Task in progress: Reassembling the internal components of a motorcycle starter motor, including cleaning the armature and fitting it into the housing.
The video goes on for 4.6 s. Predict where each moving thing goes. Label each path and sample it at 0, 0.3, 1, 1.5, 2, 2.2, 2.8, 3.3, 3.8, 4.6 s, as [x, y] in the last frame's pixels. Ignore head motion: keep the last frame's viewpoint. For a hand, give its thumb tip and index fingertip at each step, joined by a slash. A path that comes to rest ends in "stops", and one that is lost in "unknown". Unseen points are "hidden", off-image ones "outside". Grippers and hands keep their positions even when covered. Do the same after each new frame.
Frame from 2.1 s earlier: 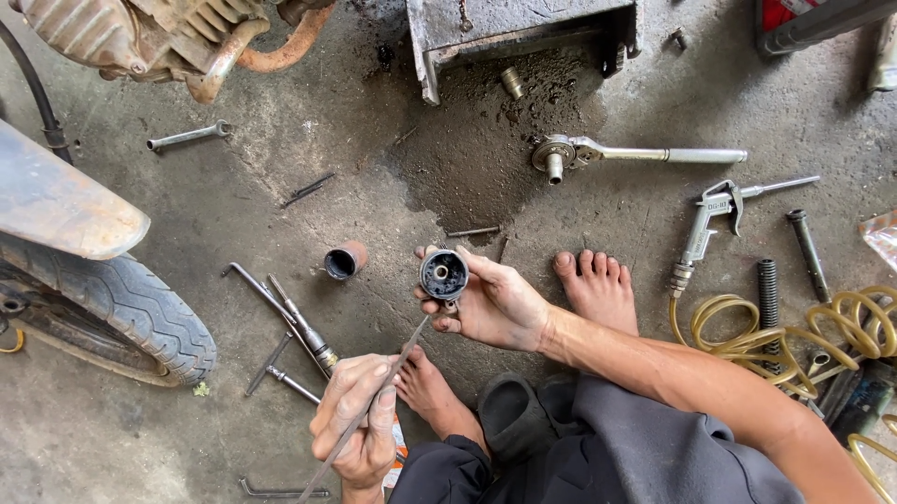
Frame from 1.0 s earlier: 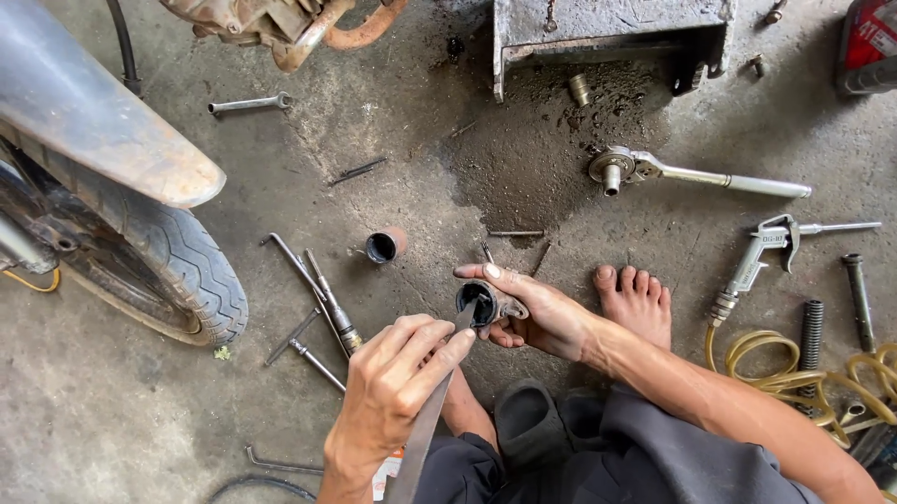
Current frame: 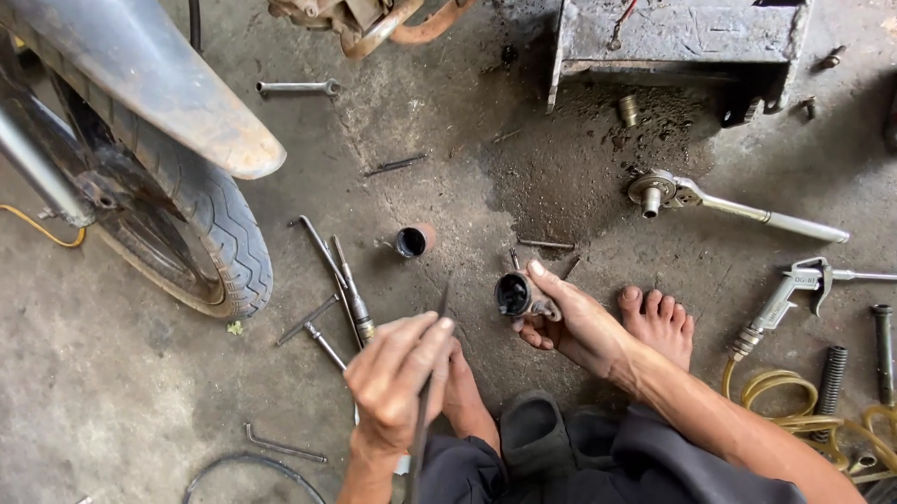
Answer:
round metal starter motor brush housing: [517, 295] [528, 288] [503, 298] [508, 308] [533, 279] [520, 292] [517, 292] [519, 283] [526, 276] [550, 284]
long flat steel blade: [425, 399] [263, 416] [342, 405] [370, 395] [346, 400] [367, 403] [379, 403] [347, 363] [342, 393] [349, 385]
left hand: [451, 335]/[450, 325] [356, 336]/[359, 321] [409, 358]/[415, 344] [444, 340]/[449, 331] [421, 339]/[425, 333] [447, 347]/[449, 332] [453, 339]/[454, 330] [421, 326]/[430, 316] [432, 345]/[436, 325] [426, 340]/[430, 323]
right hand: [536, 267]/[504, 272] [539, 256]/[514, 280] [531, 286]/[508, 278] [533, 295]/[505, 287] [566, 279]/[532, 253] [551, 292]/[524, 267] [540, 307]/[519, 266] [543, 297]/[520, 255] [552, 271]/[511, 277] [566, 266]/[524, 292]

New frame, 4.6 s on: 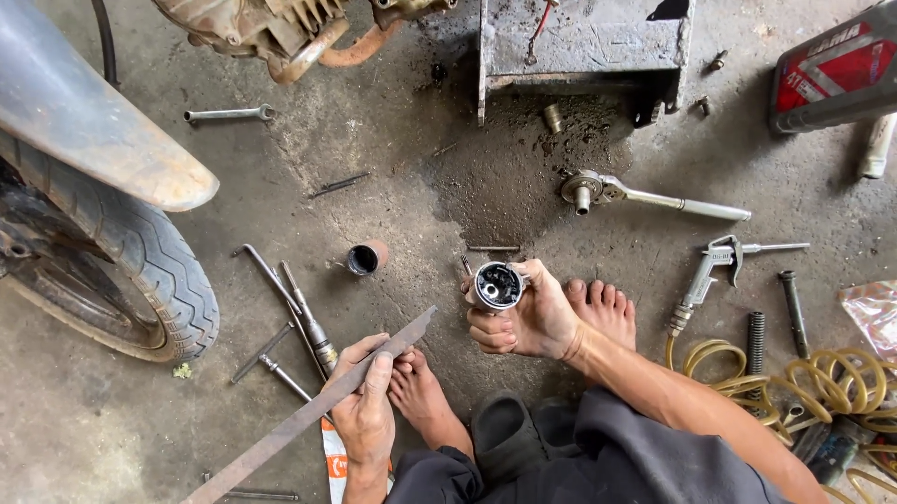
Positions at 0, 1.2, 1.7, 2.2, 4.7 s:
round metal starter motor brush housing: [498, 286] [477, 292] [472, 317] [468, 346] [434, 315]
long flat steel blade: [308, 413] hidden [346, 346] stops
left hand: [384, 356]/[388, 338] [314, 352]/[345, 323] [474, 361]/[439, 307] [484, 369]/[455, 316] unknown
right hand: [510, 267]/[474, 296] [510, 296]/[473, 264] [494, 301]/[457, 298] [482, 326]/[440, 332] [469, 312]/[479, 314]

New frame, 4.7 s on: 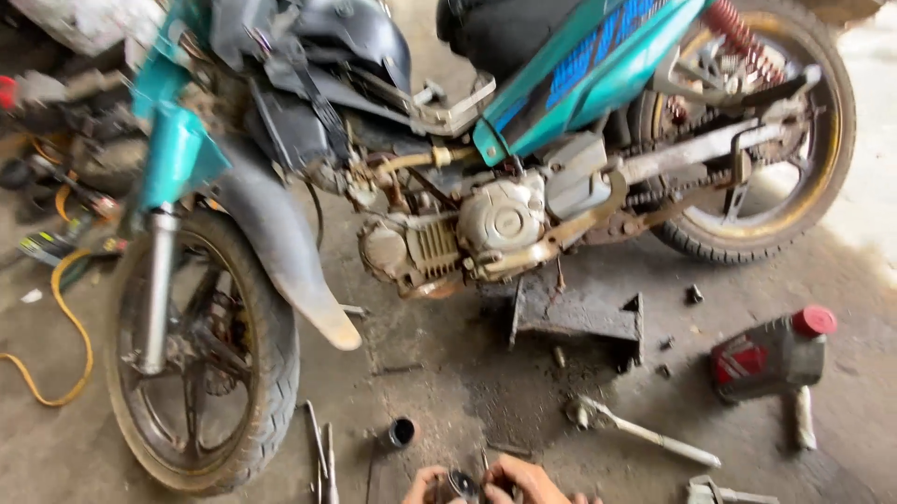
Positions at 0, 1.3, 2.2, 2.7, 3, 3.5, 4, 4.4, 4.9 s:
round metal starter motor brush housing: [458, 487] [455, 494] [439, 483] [450, 488] [448, 490] outside [421, 503] outside outside
right hand: [487, 491]/[494, 494] [495, 501]/[488, 495] [509, 482]/[475, 494] [516, 488]/outside [501, 489]/outside [506, 321]/[485, 314] [509, 301]/[480, 290] [506, 290]/[481, 289] [517, 316]/[478, 310]

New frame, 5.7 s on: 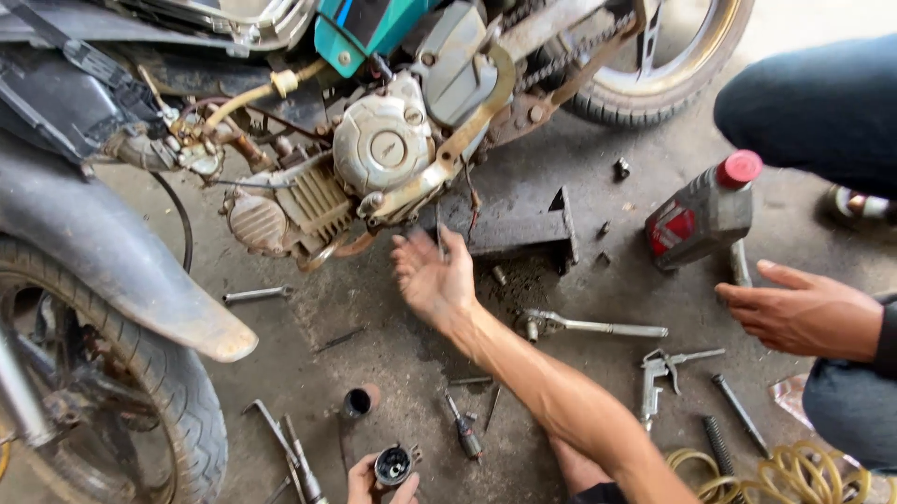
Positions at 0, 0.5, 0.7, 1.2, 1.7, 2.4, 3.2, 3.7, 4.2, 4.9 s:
round metal starter motor brush housing: [392, 466] [406, 446] [400, 454] [378, 454] [393, 451] [377, 450] [395, 459] [391, 459] [389, 461] [404, 446]
left hand: [415, 470]/[384, 455] [429, 464]/[398, 442] [423, 470]/[393, 447] [407, 465]/[371, 444] [424, 460]/[380, 439] [382, 476]/[386, 449] [381, 489]/[394, 446] [384, 486]/[389, 448] [382, 482]/[392, 454] [425, 457]/[400, 437]
right hand: [410, 239]/[404, 211] [416, 244]/[394, 255] [426, 225]/[392, 222] [416, 403]/[431, 413] [426, 450]/[408, 407] outside/[430, 479] outside outside outside [488, 483]/[481, 484]

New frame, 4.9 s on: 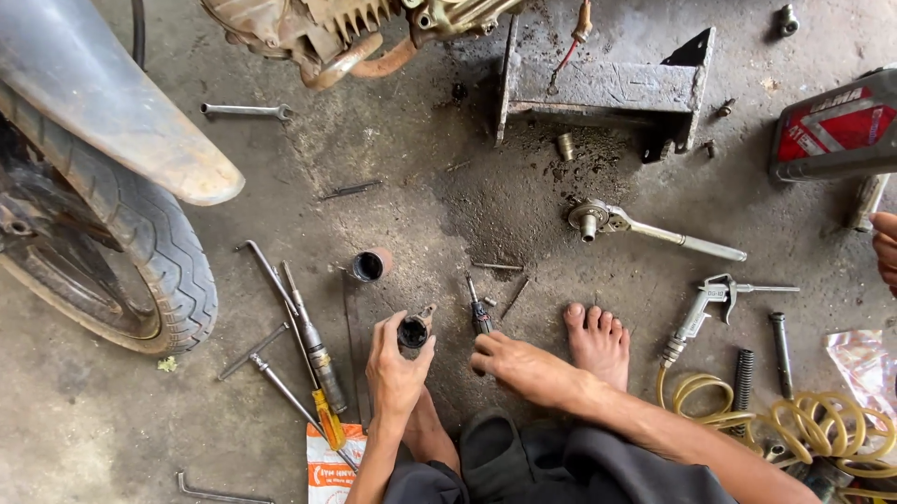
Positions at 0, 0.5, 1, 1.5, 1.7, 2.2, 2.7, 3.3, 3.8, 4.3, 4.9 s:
round metal starter motor brush housing: [412, 332] [417, 314] [418, 315] [418, 315] [418, 315] [418, 315] [418, 315] [418, 315] [418, 315] [431, 317] [438, 329]
starter motor armature with shaft: [479, 316] [479, 316] [486, 315] [485, 326] [494, 327] [509, 337] [499, 350] [491, 349] [487, 353] [478, 340] [478, 340]
left hand: [430, 339]/[406, 315] [435, 329]/[404, 300] [463, 345]/[468, 312] [462, 345]/[474, 316] [467, 347]/[477, 317] [461, 349]/[482, 322] [479, 341]/[495, 332] [467, 346]/[477, 327] [455, 365]/[452, 354] [446, 332]/[423, 302] [441, 338]/[420, 320]
right hand: [491, 375]/[484, 374] [476, 343]/[504, 332] [474, 332]/[511, 334] [481, 344]/[499, 351] [486, 350]/[502, 353] [505, 351]/[496, 377] [504, 362]/[498, 386] [490, 375]/[473, 347] [487, 376]/[503, 358] [477, 360]/[476, 322] [473, 364]/[462, 320]

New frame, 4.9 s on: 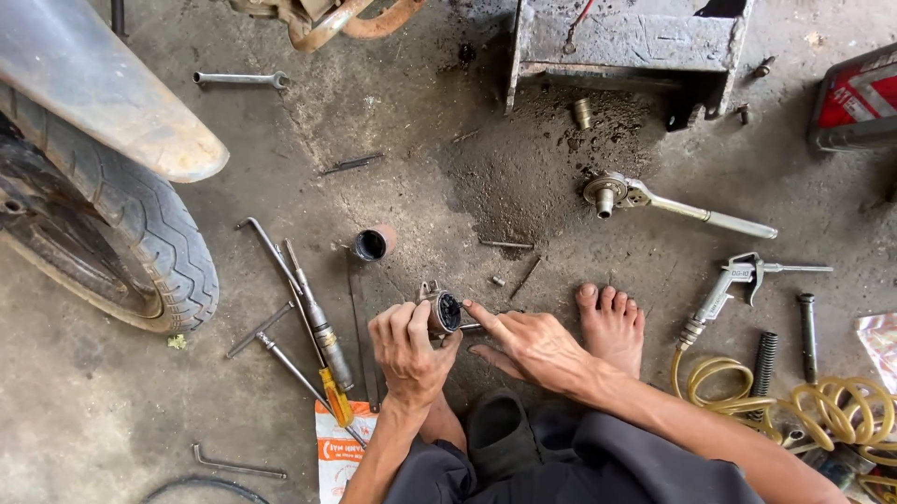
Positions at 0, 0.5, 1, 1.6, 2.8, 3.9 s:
round metal starter motor brush housing: [443, 312] [463, 321] [465, 328] [463, 334] [413, 314] [430, 309]
starter motor armature with shaft: [478, 326] [478, 326] hidden hidden [493, 325] [535, 275]
left hand: [448, 319]/[425, 301] [472, 333]/[444, 302] [468, 353]/[453, 312] [452, 339]/[469, 317] [433, 323]/[396, 302] [446, 322]/[411, 305]
right hand: [480, 346]/[469, 301] [487, 309]/[481, 285] [486, 319]/[486, 321] [483, 318]/[476, 318] [512, 332]/[509, 314] [553, 273]/[518, 278]

